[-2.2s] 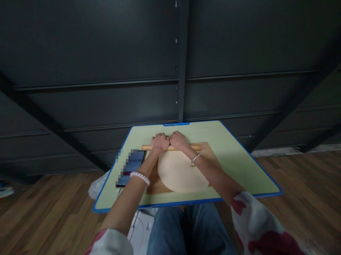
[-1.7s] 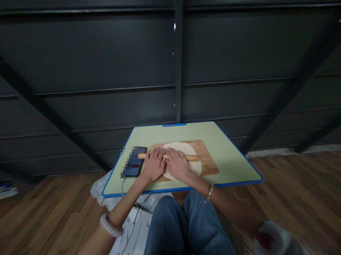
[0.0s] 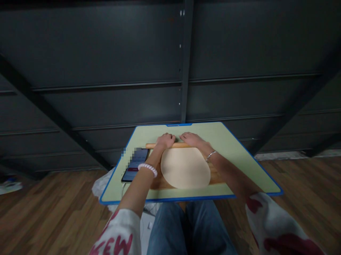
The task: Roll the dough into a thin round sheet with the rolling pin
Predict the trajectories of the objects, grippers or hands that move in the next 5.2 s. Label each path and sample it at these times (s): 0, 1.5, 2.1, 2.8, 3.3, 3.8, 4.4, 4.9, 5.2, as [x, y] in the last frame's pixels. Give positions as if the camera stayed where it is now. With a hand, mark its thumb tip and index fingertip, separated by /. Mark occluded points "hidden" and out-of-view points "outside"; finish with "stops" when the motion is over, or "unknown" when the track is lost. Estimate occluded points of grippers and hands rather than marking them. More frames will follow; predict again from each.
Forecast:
wooden rolling pin: [175, 145] [189, 148] [249, 176] [271, 202] [256, 199] [224, 187] [191, 178] [190, 171] [189, 160]
flat round dough sheet: [185, 166] [185, 166] [185, 161] [210, 136] [187, 160] [182, 164] stops
left hand: [174, 135]/[172, 139] [189, 188]/[192, 169] [196, 172]/[200, 170] [203, 119]/[206, 115] [171, 156]/[173, 148] [160, 164]/[160, 155] [182, 179]/[185, 169] [192, 173]/[189, 159] [196, 154]/[189, 146]
right hand: [181, 137]/[181, 138] [205, 159]/[202, 153] [267, 209]/[257, 196] [284, 232]/[270, 217] [272, 230]/[258, 218] [245, 219]/[237, 203] [207, 186]/[201, 179] [206, 177]/[202, 164] [202, 152]/[202, 145]

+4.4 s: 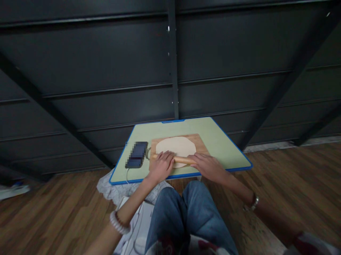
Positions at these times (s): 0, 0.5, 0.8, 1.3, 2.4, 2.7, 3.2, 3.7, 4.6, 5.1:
wooden rolling pin: [181, 160] [180, 156] [181, 148] [181, 145] [180, 154] [178, 147] [171, 142] [175, 144] [185, 153] [180, 150]
left hand: [174, 161]/[176, 154] [182, 157]/[180, 147] [186, 143]/[181, 137] [182, 137]/[180, 132] [177, 161]/[176, 149] [179, 146]/[173, 139] [170, 132]/[164, 134] [175, 139]/[168, 134] [183, 162]/[180, 152] [183, 157]/[173, 148]
right hand: [193, 165]/[189, 160] [193, 159]/[191, 150] [191, 141]/[191, 136] [189, 136]/[189, 133] [186, 165]/[188, 151] [185, 141]/[184, 134] [172, 126]/[172, 126] [179, 131]/[178, 130] [205, 154]/[199, 146] [190, 142]/[187, 135]

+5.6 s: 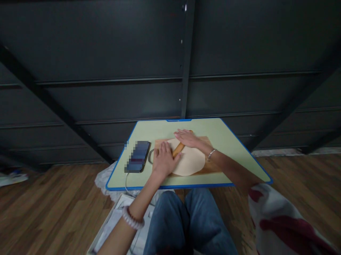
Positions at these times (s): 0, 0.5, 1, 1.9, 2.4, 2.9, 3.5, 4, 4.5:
wooden rolling pin: [177, 150] [170, 148] [177, 148] [190, 156] [191, 159] [194, 163] [186, 149] [183, 141] [184, 142]
left hand: [181, 154]/[169, 143] [171, 150]/[165, 141] [186, 158]/[179, 141] [194, 165]/[187, 152] [180, 169]/[182, 158] [176, 171]/[181, 163] [176, 149]/[172, 141] [175, 133]/[171, 134] [178, 132]/[173, 131]
right hand: [175, 136]/[173, 134] [160, 130]/[161, 131] [171, 135]/[169, 133] [204, 148]/[197, 142] [207, 153]/[205, 148] [213, 161]/[211, 155] [196, 144]/[197, 138] [190, 129]/[191, 130] [190, 132]/[190, 132]

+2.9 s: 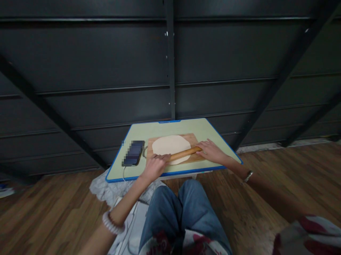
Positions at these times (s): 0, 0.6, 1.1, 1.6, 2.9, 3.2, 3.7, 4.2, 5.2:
wooden rolling pin: [181, 154] [175, 145] [174, 139] [175, 140] [176, 156] [175, 154] [175, 143] [173, 138] [178, 148]
left hand: [166, 162]/[171, 155] [167, 145]/[163, 139] [165, 132]/[162, 133] [168, 131]/[165, 131] [162, 163]/[168, 156] [168, 162]/[168, 152] [171, 139]/[171, 137] [170, 131]/[169, 135] [179, 152]/[178, 145]
right hand: [197, 152]/[196, 148] [183, 139]/[184, 135] [178, 128]/[180, 129] [179, 130]/[179, 131] [194, 157]/[189, 155] [186, 163]/[185, 151] [175, 136]/[177, 131] [174, 127]/[174, 129] [180, 149]/[177, 144]

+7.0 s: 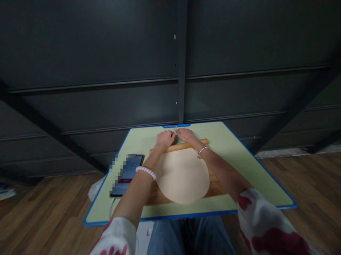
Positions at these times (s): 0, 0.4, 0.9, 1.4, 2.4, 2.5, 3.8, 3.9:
wooden rolling pin: [180, 147] [179, 148] [182, 153] [186, 165] [217, 167] [232, 166] [265, 210] [261, 206]
left hand: [173, 133]/[171, 137] [173, 137]/[172, 140] [180, 146]/[176, 146] [188, 171]/[183, 158] [197, 200]/[197, 179] [195, 199]/[198, 182] unknown
right hand: [175, 130]/[178, 134] [177, 132]/[179, 135] [180, 141]/[181, 141] [186, 163]/[186, 152] [223, 174]/[220, 167] [244, 180]/[235, 174] [266, 204]/[256, 207] [262, 202]/[252, 204]

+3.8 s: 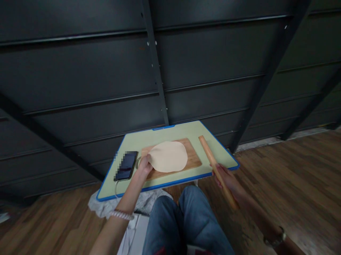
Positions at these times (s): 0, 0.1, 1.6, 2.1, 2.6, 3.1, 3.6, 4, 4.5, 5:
wooden rolling pin: [216, 169] [214, 167] [166, 154] [164, 148] [165, 148] [165, 156] [166, 165] [166, 158] [166, 148] [166, 144]
right hand: [216, 165]/[213, 170] [213, 164]/[210, 169] [166, 147]/[163, 143] [163, 134]/[166, 137] [162, 136]/[163, 137] [162, 154]/[163, 146] [170, 178]/[166, 164] [175, 162]/[174, 150] [169, 141]/[171, 138] [167, 134]/[167, 132]

